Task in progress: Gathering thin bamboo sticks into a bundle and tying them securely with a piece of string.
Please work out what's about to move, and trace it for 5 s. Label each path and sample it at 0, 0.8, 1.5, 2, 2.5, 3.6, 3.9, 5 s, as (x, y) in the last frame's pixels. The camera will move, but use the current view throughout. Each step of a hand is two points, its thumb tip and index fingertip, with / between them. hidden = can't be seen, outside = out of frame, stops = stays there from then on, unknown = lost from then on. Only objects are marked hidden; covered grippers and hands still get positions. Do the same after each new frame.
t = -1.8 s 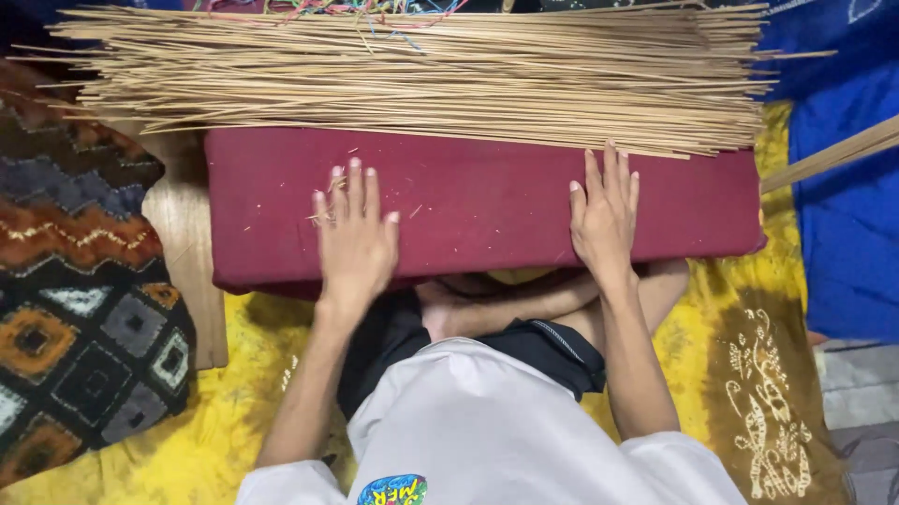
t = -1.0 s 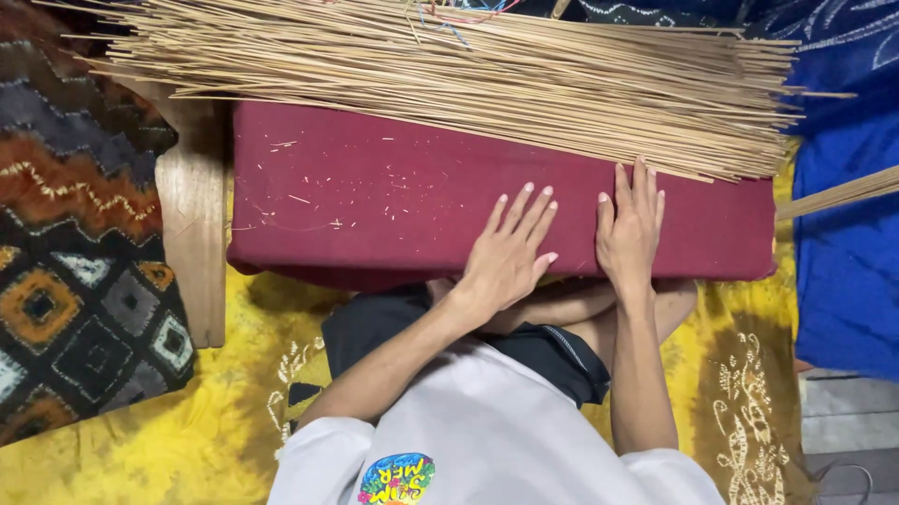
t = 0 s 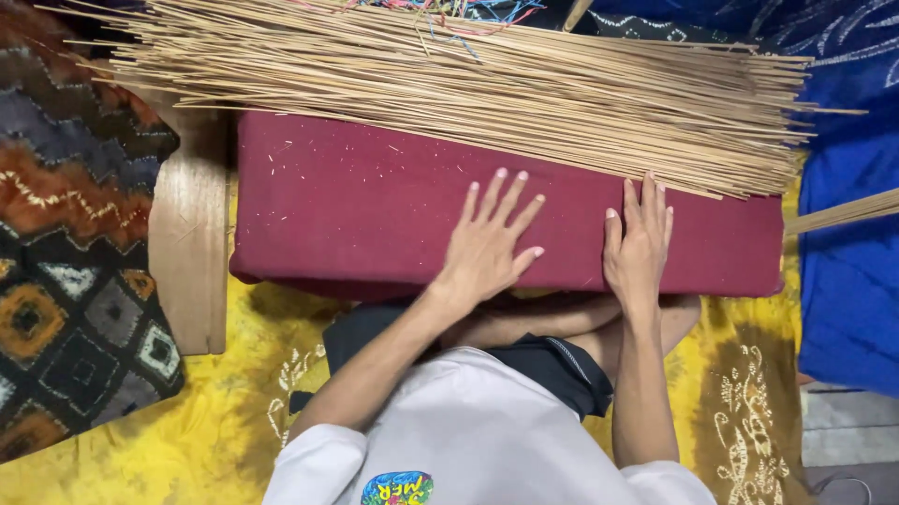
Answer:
left hand: (540, 252)/(538, 198) (537, 215)/(549, 182) (350, 187)/(332, 146) (208, 172)/(150, 154) (299, 161)/(240, 135) (492, 263)/(484, 211) (182, 254)/(128, 232) (554, 248)/(574, 207)
right hand: (609, 213)/(626, 183) (557, 177)/(553, 144) (555, 179)/(552, 148) (553, 182)/(550, 152) (555, 185)/(552, 157) (564, 195)/(547, 159) (560, 197)/(549, 159) (556, 258)/(571, 219)

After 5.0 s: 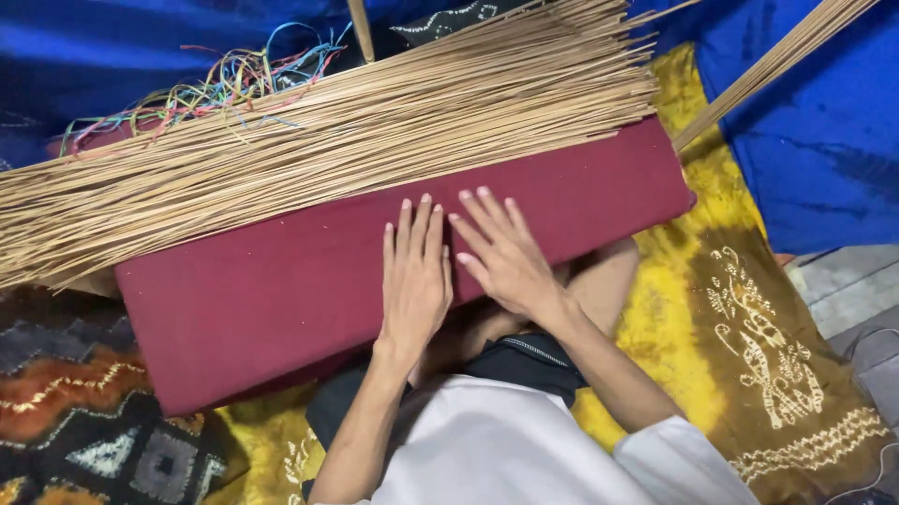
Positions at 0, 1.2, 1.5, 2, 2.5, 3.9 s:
left hand: (444, 251)/(441, 208) (321, 271)/(294, 243) (248, 285)/(204, 262) (336, 261)/(309, 225) (256, 279)/(242, 257) (239, 297)/(291, 294)
right hand: (458, 256)/(451, 216) (426, 221)/(409, 205) (402, 230)/(384, 204) (400, 227)/(382, 202) (412, 206)/(402, 191) (479, 227)/(468, 237)

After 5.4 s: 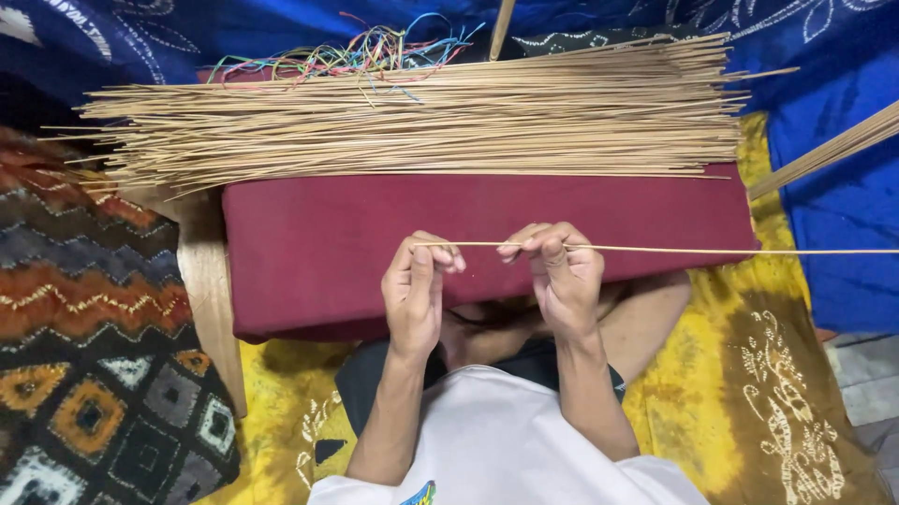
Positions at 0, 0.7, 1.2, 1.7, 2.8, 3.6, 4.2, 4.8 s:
thin bamboo stick: (716, 251) (714, 249) (697, 246) (677, 215) (632, 235) (610, 247) (599, 243) (578, 244)
left hand: (420, 245)/(452, 262) (436, 243)/(460, 248) (442, 237)/(461, 236) (457, 244)/(470, 240) (411, 231)/(428, 238) (445, 242)/(430, 244) (451, 244)/(433, 232) (457, 247)/(437, 234)
right hand: (555, 238)/(526, 251) (531, 247)/(510, 263) (521, 233)/(506, 238) (514, 234)/(505, 243) (540, 237)/(521, 247) stops

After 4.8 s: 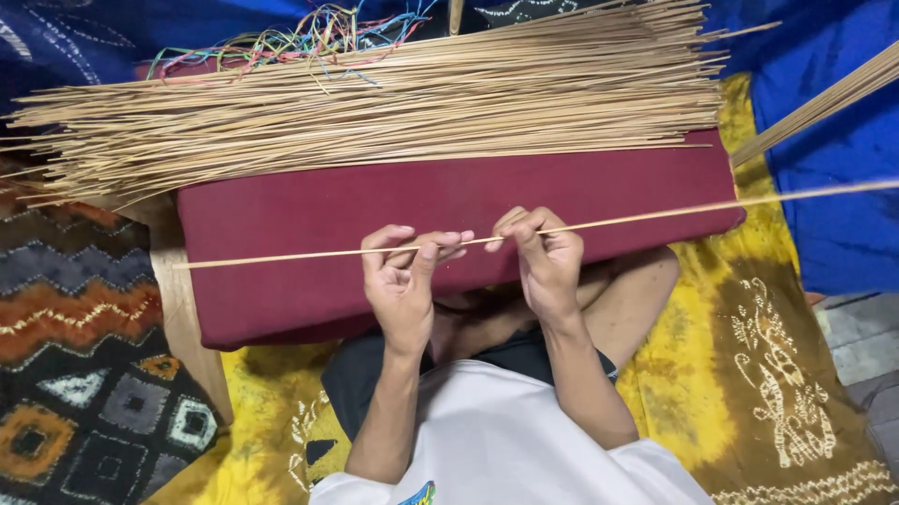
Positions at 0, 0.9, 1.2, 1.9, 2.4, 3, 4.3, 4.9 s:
thin bamboo stick: (555, 230) (487, 238) (457, 240) (439, 241) (437, 243) (436, 240) (401, 247) (374, 250)
left hand: (429, 242)/(408, 230) (422, 242)/(388, 214) (437, 241)/(401, 212) (426, 241)/(389, 222) (438, 242)/(402, 225) stops
right hand: (518, 225)/(503, 239) (514, 234)/(506, 236) (501, 236)/(501, 239) (504, 232)/(499, 235) (506, 229)/(501, 238) (511, 225)/(508, 233) (514, 231)/(502, 240) (531, 225)/(516, 235)

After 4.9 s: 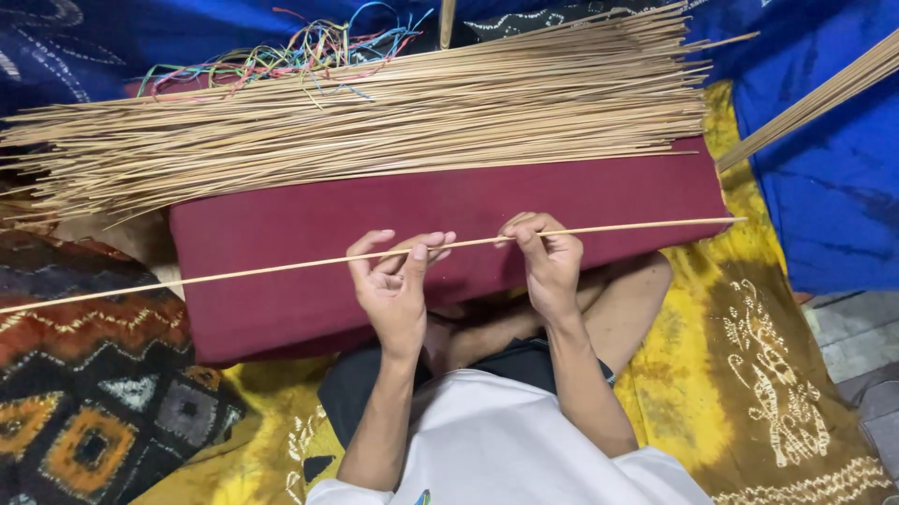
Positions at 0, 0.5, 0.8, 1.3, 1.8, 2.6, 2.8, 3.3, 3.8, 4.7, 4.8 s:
thin bamboo stick: (365, 257) (354, 259) (344, 263) (328, 263) (327, 264) (304, 259) (298, 262) (285, 266) (286, 261) stops
left hand: (422, 247)/(388, 234) (424, 248)/(409, 244) (420, 248)/(406, 248) (409, 247)/(386, 240) (403, 248)/(377, 239) (401, 245)/(372, 234) (407, 246)/(379, 238) (417, 243)/(391, 234) (437, 239)/(419, 238) (440, 244)/(434, 243) (441, 245)/(436, 245)
right hand: (520, 228)/(506, 239) (508, 238)/(496, 246) (522, 236)/(504, 242) (529, 227)/(513, 238) (522, 230)/(518, 240) (552, 220)/(531, 235) (541, 227)/(519, 240) (549, 222)/(528, 233) (540, 226)/(520, 233) (512, 255)/(503, 257) (500, 267)/(502, 260)

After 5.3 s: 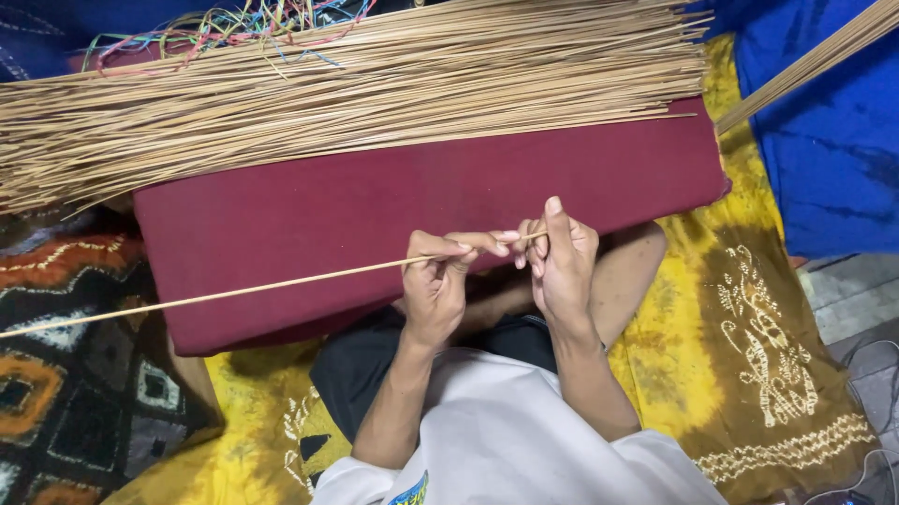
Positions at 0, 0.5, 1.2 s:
thin bamboo stick: (260, 288) (264, 259) (263, 258)
left hand: (478, 243)/(472, 248) (435, 229)/(429, 228) (433, 238)/(419, 230)
right hand: (555, 203)/(541, 260) (506, 246)/(504, 238) (515, 233)/(516, 231)

